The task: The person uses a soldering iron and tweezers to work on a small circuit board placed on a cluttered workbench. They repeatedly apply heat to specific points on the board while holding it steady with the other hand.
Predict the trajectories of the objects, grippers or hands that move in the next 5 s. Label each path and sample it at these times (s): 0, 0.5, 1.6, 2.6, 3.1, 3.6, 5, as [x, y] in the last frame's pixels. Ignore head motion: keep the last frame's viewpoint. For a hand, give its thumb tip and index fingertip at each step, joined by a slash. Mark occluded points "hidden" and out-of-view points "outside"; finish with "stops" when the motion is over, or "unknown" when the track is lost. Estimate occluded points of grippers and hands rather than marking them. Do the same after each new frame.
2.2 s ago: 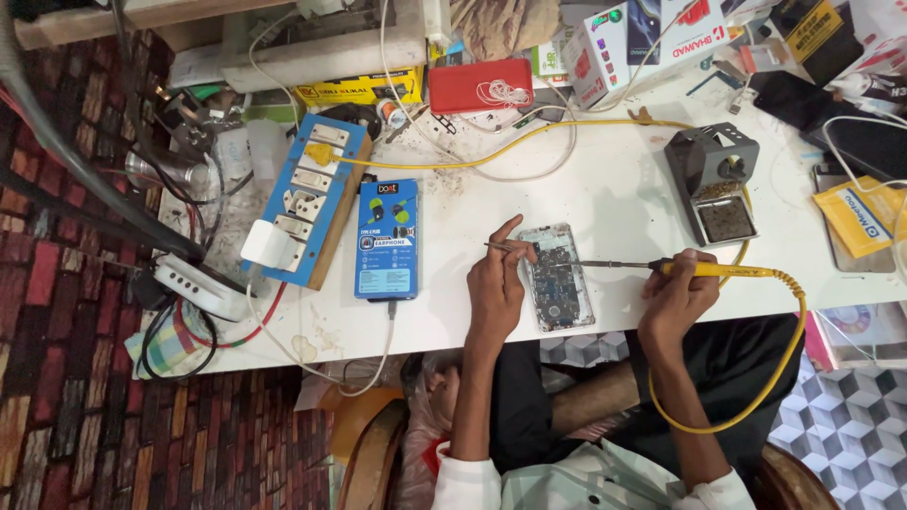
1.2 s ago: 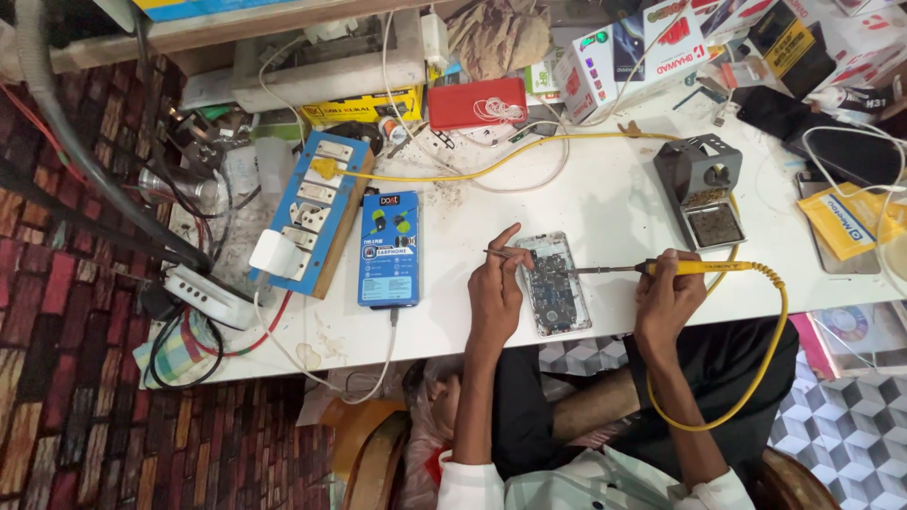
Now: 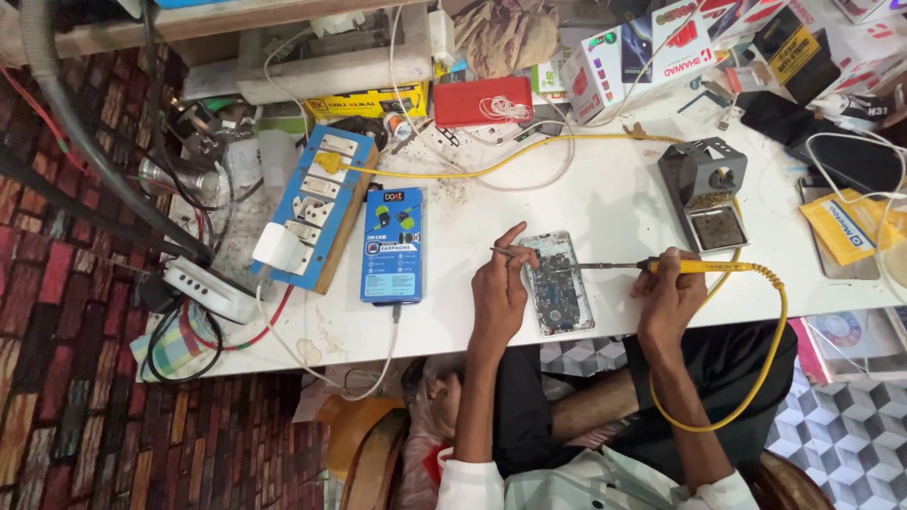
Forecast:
yellow soldering iron: [656, 265] [657, 267] [661, 294] [641, 313] [635, 333] [631, 337] [628, 323]
left hand: [516, 254]/[523, 226] [517, 255]/[521, 240] [521, 249]/[527, 247] [522, 248]/[530, 237] [520, 248]/[526, 225] [518, 252]/[524, 228] [517, 255]/[526, 239]
right hand: [674, 252]/[663, 259] [674, 252]/[662, 261] [684, 293]/[667, 288] [653, 314]/[657, 309] [643, 335]/[652, 332] [637, 341]/[646, 337] [635, 328]/[642, 325]

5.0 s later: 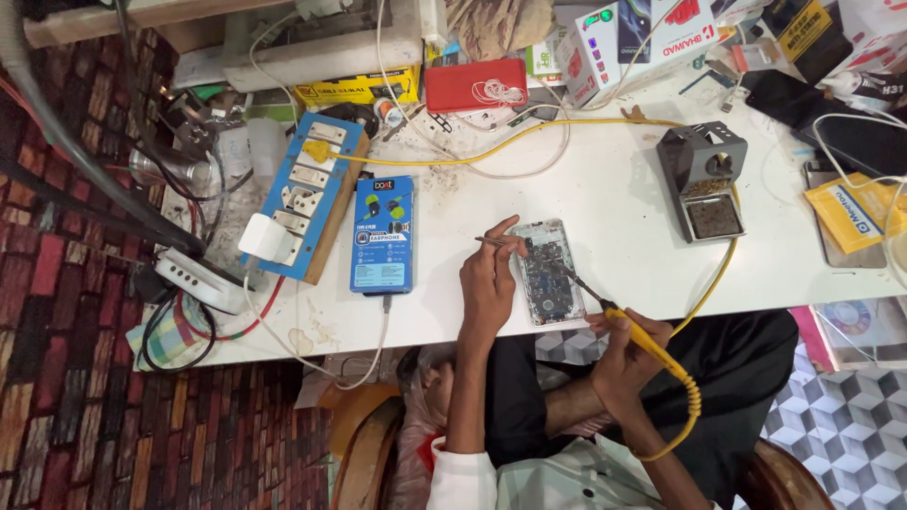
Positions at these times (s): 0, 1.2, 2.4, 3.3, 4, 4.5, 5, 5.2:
yellow soldering iron: [616, 315] [702, 281] [726, 281] [689, 269] [672, 264] [658, 265] stops
thin metal tweezers: [500, 244] [488, 262] hidden [497, 238] [503, 246] [507, 252] stops
left hand: [503, 244]/[512, 229] [496, 251]/[512, 245] [542, 305]/[517, 255] [493, 214]/[503, 197] [509, 236]/[518, 216] [511, 247]/[515, 221] stops
right hand: [623, 319]/[630, 316] [738, 283]/[702, 292] [757, 271]/[727, 292] [714, 272]/[689, 263] [687, 252]/[684, 252] [669, 255]/[671, 254] [671, 250]/[674, 256] [674, 250]/[675, 259]

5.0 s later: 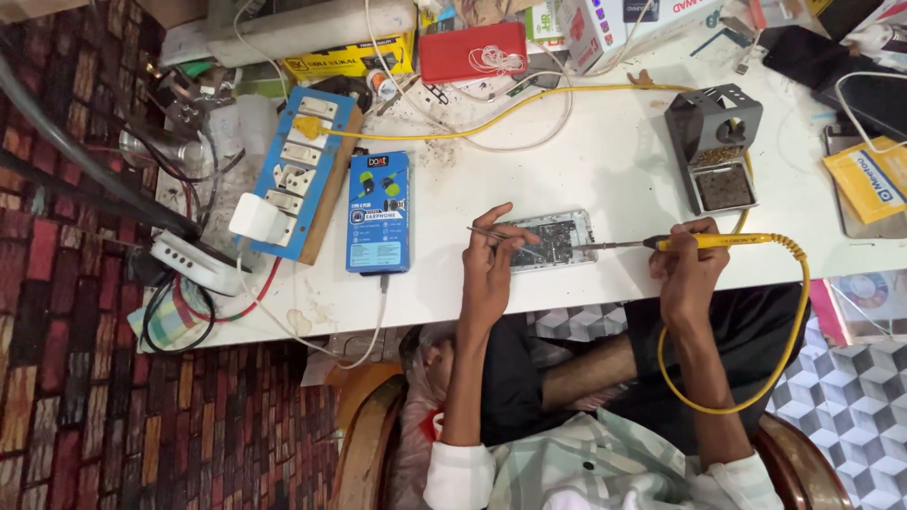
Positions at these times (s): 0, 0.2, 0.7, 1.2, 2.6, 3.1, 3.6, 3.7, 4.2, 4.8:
yellow soldering iron: [665, 244] [667, 244] [671, 245] [689, 236] [670, 236] [675, 232] [659, 247] stops
right hand: [678, 229]/[682, 235] [681, 229]/[682, 238] [685, 228]/[683, 238] [708, 224]/[698, 233] [693, 215]/[678, 236] [697, 228]/[680, 223] [673, 236]/[662, 239] stops

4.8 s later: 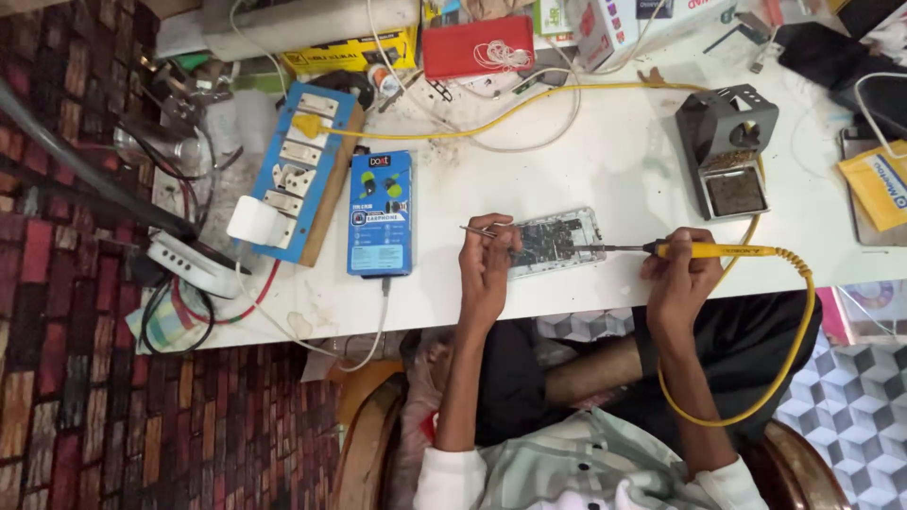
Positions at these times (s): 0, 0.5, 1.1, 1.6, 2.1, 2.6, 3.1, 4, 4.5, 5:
right hand: [684, 232]/[671, 240] [685, 231]/[673, 237] [685, 232]/[672, 238] [679, 231]/[669, 234] [679, 235]/[671, 239] [669, 242]/[663, 244] stops

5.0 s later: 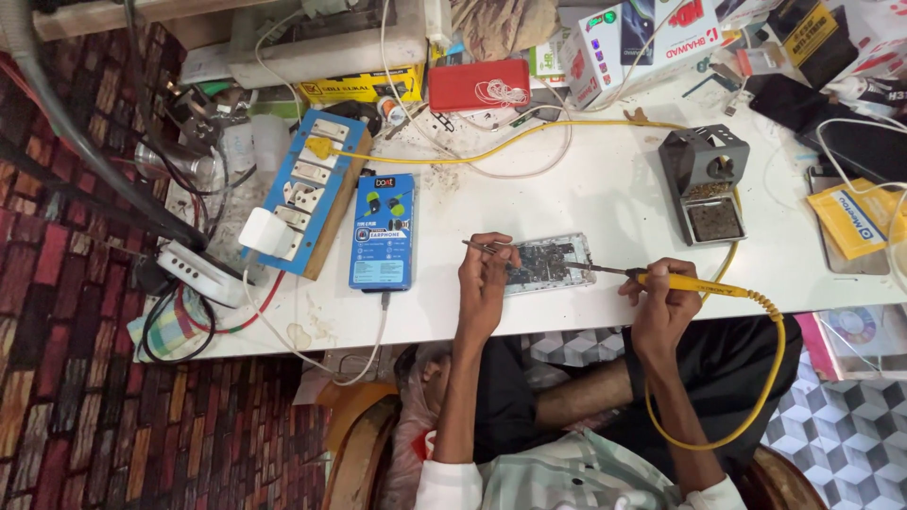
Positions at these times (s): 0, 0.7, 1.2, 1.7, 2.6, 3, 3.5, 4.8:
yellow soldering iron: [645, 278] [685, 268] [670, 259] [653, 263] [646, 263] [647, 263] [648, 267] [648, 271]
right hand: [659, 266]/[651, 269] [706, 252]/[691, 270] [685, 240]/[679, 262] [670, 245]/[661, 257] [662, 247]/[655, 261] [661, 250]/[656, 262] [661, 249]/[657, 262] [662, 254]/[660, 270]

